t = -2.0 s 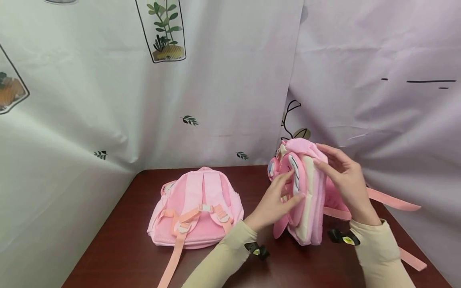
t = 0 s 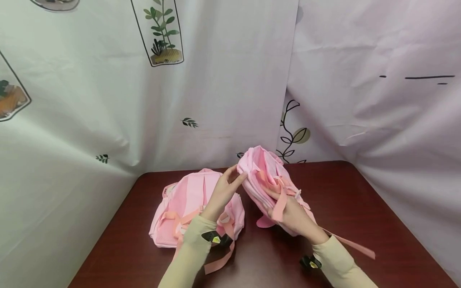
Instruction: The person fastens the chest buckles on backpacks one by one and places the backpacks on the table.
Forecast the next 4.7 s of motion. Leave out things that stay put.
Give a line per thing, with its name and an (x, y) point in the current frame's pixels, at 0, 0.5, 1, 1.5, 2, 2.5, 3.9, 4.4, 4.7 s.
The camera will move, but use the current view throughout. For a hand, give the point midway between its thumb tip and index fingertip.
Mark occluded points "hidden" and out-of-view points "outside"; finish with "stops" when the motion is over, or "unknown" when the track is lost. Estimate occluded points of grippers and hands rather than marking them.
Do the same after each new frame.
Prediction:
pink backpack with peach straps: (274, 190) (279, 191) (285, 193) (285, 195) stops
left hand: (240, 170) (245, 191) (255, 215) (251, 219) (248, 214) unknown
right hand: (261, 200) (268, 213) (278, 225) (280, 230) (281, 232) (280, 232) (303, 199) (300, 204) (298, 207)

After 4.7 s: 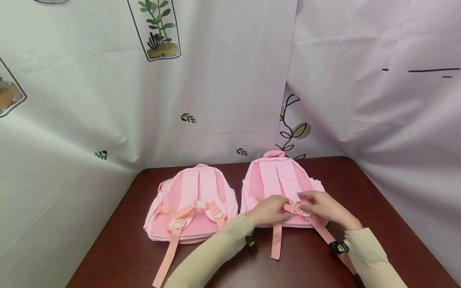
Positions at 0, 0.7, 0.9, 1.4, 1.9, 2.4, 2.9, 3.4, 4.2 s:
left hand: (289, 215) (286, 211) (284, 207) (282, 199) (279, 190) (276, 183) (270, 179) (273, 183) (283, 189)
right hand: (297, 203) (295, 205) (294, 207) (290, 204) (283, 203) (282, 207) (283, 204) (292, 189) (293, 188)

